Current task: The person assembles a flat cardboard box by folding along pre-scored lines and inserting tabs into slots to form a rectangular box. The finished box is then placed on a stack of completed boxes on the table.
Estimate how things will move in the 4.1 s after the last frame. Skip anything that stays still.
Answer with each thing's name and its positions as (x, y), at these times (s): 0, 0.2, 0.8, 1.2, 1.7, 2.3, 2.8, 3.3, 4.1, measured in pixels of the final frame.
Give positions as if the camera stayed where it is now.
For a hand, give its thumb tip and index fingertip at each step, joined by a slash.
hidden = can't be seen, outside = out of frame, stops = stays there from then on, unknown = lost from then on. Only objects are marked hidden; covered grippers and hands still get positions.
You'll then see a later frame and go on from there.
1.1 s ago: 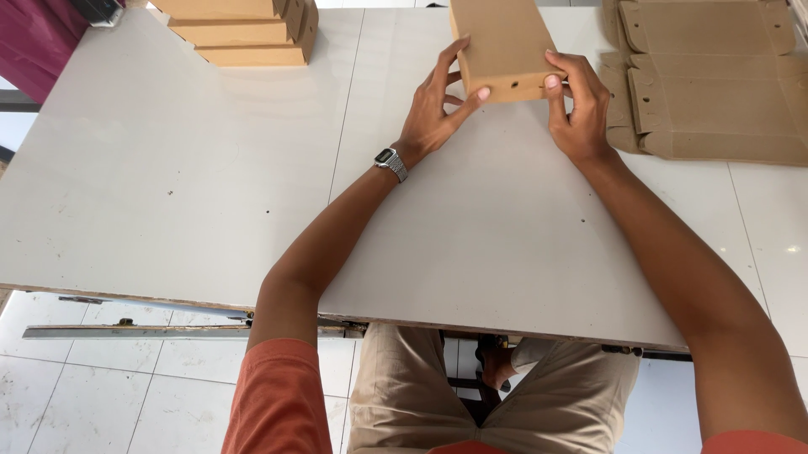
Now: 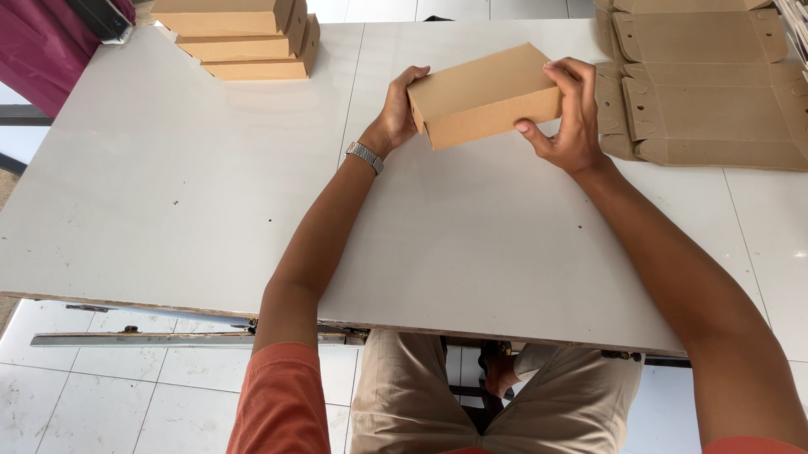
folded brown cardboard box: (486, 96) (488, 103) (493, 77) (491, 56) (480, 59) (496, 65) (477, 74) outside outside
left hand: (428, 69)/(419, 94) (425, 66)/(419, 111) (426, 64)/(439, 89) (434, 72)/(453, 75) (470, 112)/(470, 89) (440, 64)/(442, 52) (442, 83)/(418, 60) outside outside/(153, 0)
right hand: (521, 125)/(546, 66) (522, 134)/(547, 78) (531, 95)/(542, 53) (495, 138)/(530, 56) (509, 104)/(534, 65) (545, 95)/(567, 44) (545, 113)/(519, 83) (537, 114)/(537, 87) (527, 113)/(525, 96)

